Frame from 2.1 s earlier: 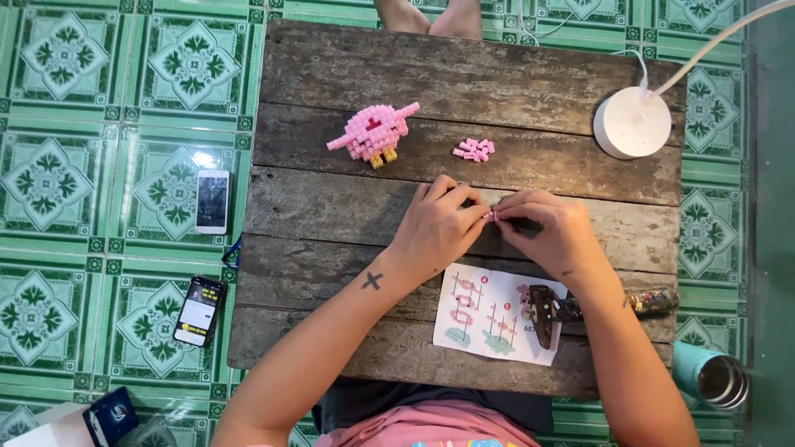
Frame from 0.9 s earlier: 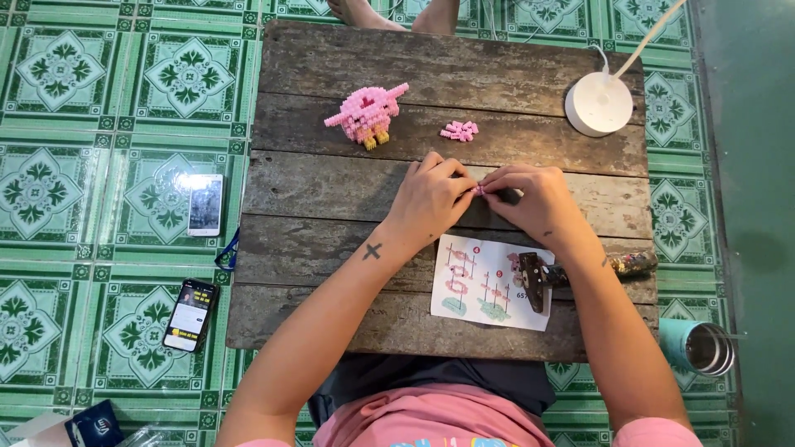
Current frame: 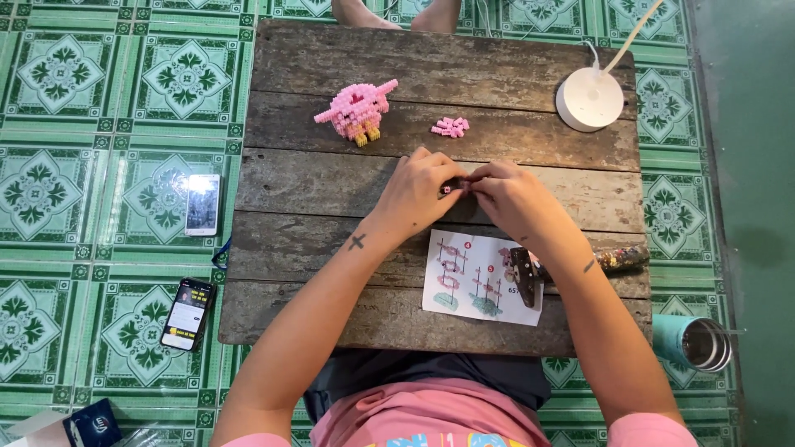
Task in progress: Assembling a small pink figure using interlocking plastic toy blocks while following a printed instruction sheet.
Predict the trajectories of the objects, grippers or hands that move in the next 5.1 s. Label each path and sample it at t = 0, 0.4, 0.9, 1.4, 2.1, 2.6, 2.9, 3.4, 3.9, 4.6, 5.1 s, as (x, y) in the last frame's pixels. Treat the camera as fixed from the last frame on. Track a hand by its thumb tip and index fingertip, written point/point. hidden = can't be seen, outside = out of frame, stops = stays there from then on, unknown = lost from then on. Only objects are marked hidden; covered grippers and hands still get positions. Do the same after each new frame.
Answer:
small pink block sub-assembly: (466, 184) hidden hidden hidden (480, 187) (480, 187) (480, 187) (480, 187) (480, 187) (474, 187) (475, 162)
left hand: (458, 190)/(465, 176) (436, 160)/(448, 150) (437, 142)/(435, 141) (469, 165)/(474, 155) (474, 169)/(483, 162) (476, 175)/(479, 166) (477, 179)/(481, 169) (476, 179)/(480, 168) (478, 176)/(483, 162) (469, 193)/(470, 185) (473, 168)/(477, 151)
right hand: (480, 196)/(473, 190) (458, 195)/(456, 180) (471, 184)/(473, 181) (473, 177)/(475, 176) (488, 167)/(488, 162) (482, 174)/(485, 172) (481, 176)/(485, 173) (481, 179)/(483, 174) (481, 179)/(486, 169) (502, 165)/(502, 158) (489, 169)/(492, 156)

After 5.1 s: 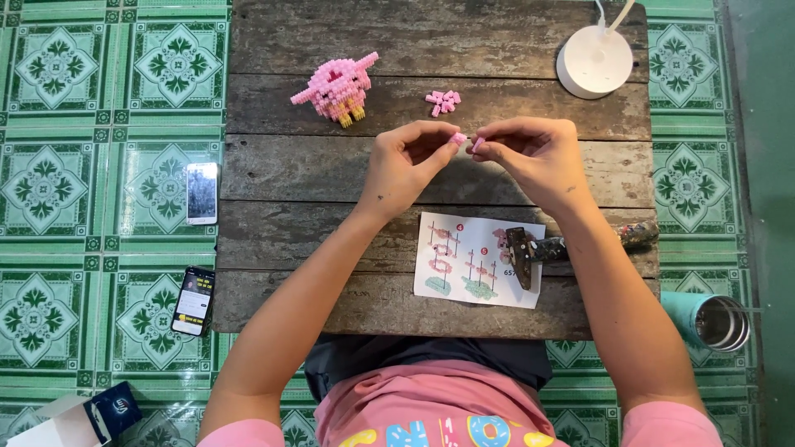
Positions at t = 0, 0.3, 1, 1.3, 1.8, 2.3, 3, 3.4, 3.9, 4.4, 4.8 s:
small pink block sub-assembly: (458, 139) (467, 144) (469, 146) (469, 148) (460, 255) (447, 258) (439, 254) (439, 252) (447, 259) stops
left hand: (458, 145)/(462, 127) (463, 149)/(464, 128) (467, 156)/(464, 134) (469, 157)/(468, 135) (455, 264)/(460, 257) (447, 271)/(447, 263) (445, 277)/(443, 266) (441, 283)/(444, 263) stops
right hand: (475, 146)/(479, 132) (469, 151)/(475, 133) (467, 150)/(474, 134) (470, 151)/(474, 136) (481, 150)/(478, 142) (436, 101)/(447, 99) (433, 149)/(425, 144) (455, 169)/(451, 160) (480, 269)/(486, 268) (473, 267)/(468, 270) (466, 262)/(461, 268)

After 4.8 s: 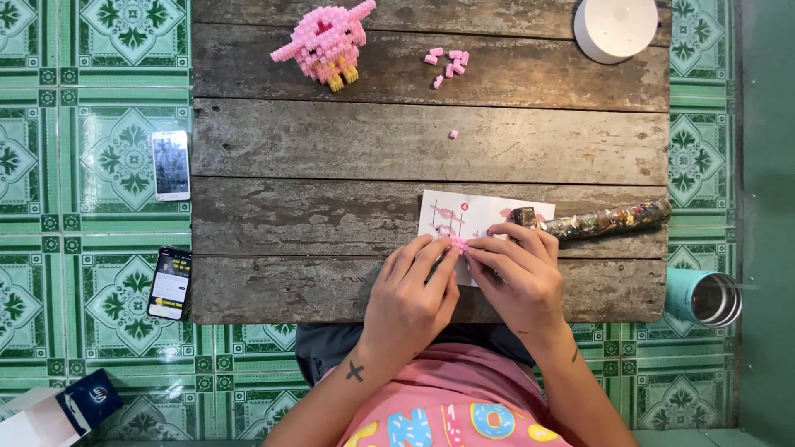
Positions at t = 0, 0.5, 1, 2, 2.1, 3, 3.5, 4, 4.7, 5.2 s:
pink block figure with yellow feet: (327, 45) (327, 45) (327, 45) (327, 45) (327, 45) (327, 45) (327, 45) (327, 45) (327, 45) (368, 82)
small pink block sub-assembly: (457, 245) (456, 244) (458, 246) (455, 245) (457, 245) (461, 247) (462, 248) (462, 245) (456, 254) (516, 224)
left hand: (451, 270)/(457, 249) (452, 269)/(458, 250) (452, 270)/(456, 250) (456, 258)/(456, 248) (462, 265)/(457, 249) (456, 260)/(458, 257) (456, 260)/(457, 257) (455, 263)/(460, 255) (351, 86)/(290, 1) (385, 118)/(357, 56)
right hand: (474, 247)/(468, 253) (473, 249)/(469, 251) (499, 220)/(488, 219) (471, 220)/(479, 220) (473, 240)/(482, 238) (470, 248)/(469, 250) (470, 250)/(471, 251) (470, 251)/(470, 248) (439, 266)/(460, 248) (513, 243)/(513, 237)

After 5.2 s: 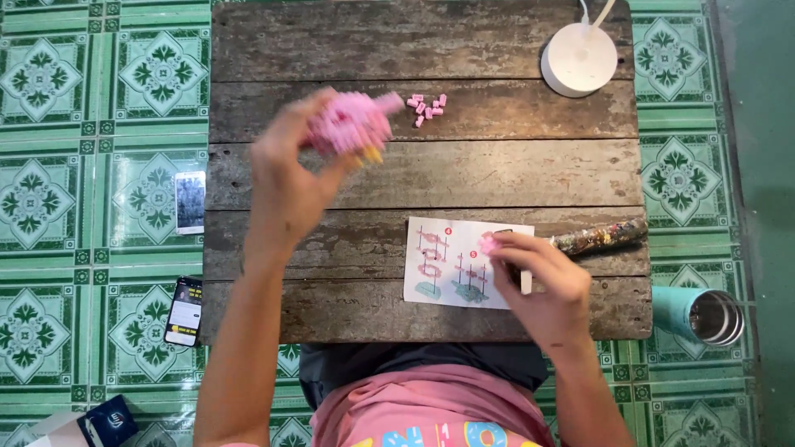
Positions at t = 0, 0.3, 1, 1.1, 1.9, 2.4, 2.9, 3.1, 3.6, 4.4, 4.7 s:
pink block figure with yellow feet: (350, 125) (437, 250) (437, 249) (433, 249) (430, 250) (430, 248) (428, 247) (434, 247) (435, 247) (330, 137) (322, 138)
small pink block sub-assembly: (489, 245) (519, 247) (471, 247) (455, 244) (440, 244) hidden hidden hidden hidden hidden hidden
left hand: (367, 155)/(338, 106) (421, 273)/(434, 225) (420, 268)/(431, 222) (421, 266)/(433, 222) (419, 263)/(430, 230) (424, 261)/(438, 240) (422, 260)/(434, 242) (429, 274)/(434, 241) (419, 265)/(442, 244) (312, 151)/(318, 128) (387, 185)/(407, 181)
right hand: (489, 262)/(487, 256) (525, 258)/(526, 251) (471, 258)/(465, 259) (454, 255)/(450, 256) (446, 253)/(436, 256) (448, 256)/(430, 252) (448, 262)/(429, 252) (462, 265)/(451, 248) (486, 224)/(472, 221) (431, 127)/(433, 112) (449, 137)/(449, 129)

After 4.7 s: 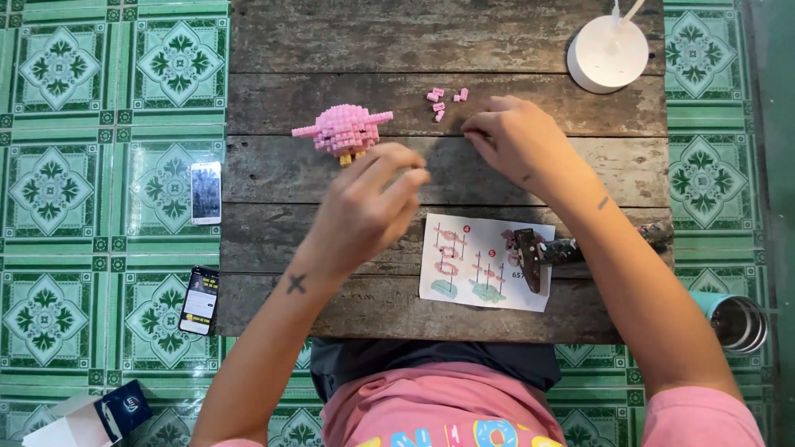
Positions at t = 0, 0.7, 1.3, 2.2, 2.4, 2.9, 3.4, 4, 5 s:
small pink brick: hidden (487, 159) (483, 159) (483, 160) (468, 173) (465, 174) (465, 173) hidden (467, 174)
left hand: (409, 183)/(429, 180) (426, 137)/(433, 134) (440, 172)/(446, 173) (450, 176)/(454, 174) (451, 177)/(453, 175) (450, 178)/(451, 176) (450, 176)/(451, 175) (449, 178)/(452, 177) (449, 173)/(452, 170)
right hand: (471, 136)/(471, 128) (491, 164)/(488, 161) (497, 163)/(497, 159) (490, 179)/(491, 174) (476, 178)/(478, 175) (472, 179)/(475, 173) (476, 181)/(476, 173) (475, 181)/(477, 178) (481, 170)/(481, 166)

